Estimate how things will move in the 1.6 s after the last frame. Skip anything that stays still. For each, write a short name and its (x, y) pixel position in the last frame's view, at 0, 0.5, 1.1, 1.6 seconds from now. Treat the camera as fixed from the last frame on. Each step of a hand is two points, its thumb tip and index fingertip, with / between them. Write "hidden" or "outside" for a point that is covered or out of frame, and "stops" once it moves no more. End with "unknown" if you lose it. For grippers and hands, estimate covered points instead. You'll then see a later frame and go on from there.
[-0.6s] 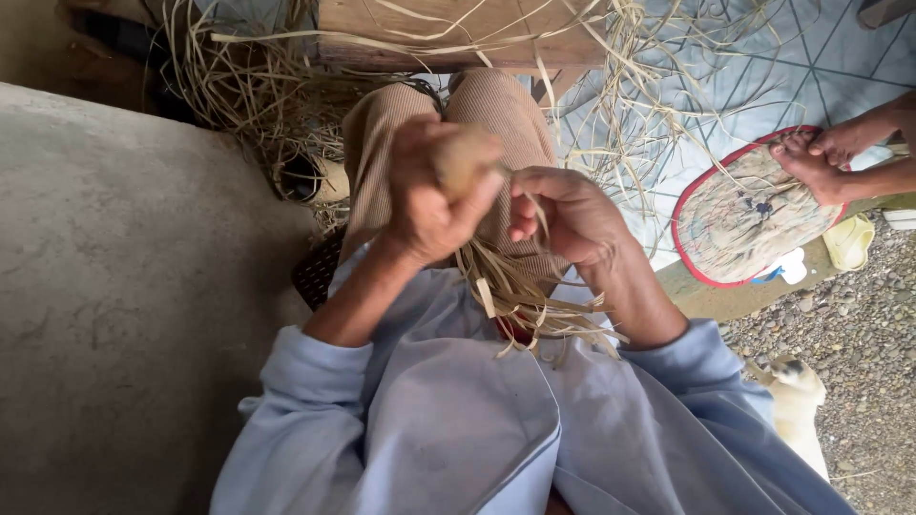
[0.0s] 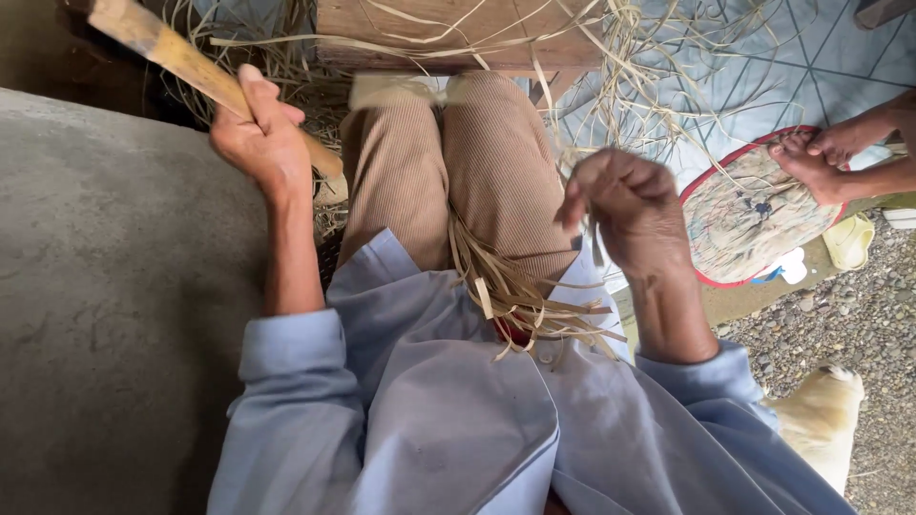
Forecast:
wooden-handled tool: (215, 83) (291, 122) (379, 147) (408, 165)
long thin pale plant strip: (572, 160) (376, 131) (450, 157) (433, 107)
left hand: (260, 78)/(292, 94) (334, 111)/(332, 117) (406, 129)/(419, 143) (439, 151)/(450, 138)
right hand: (582, 174)/(571, 192) (534, 190)/(524, 194) (486, 181)/(487, 191) (502, 166)/(490, 168)

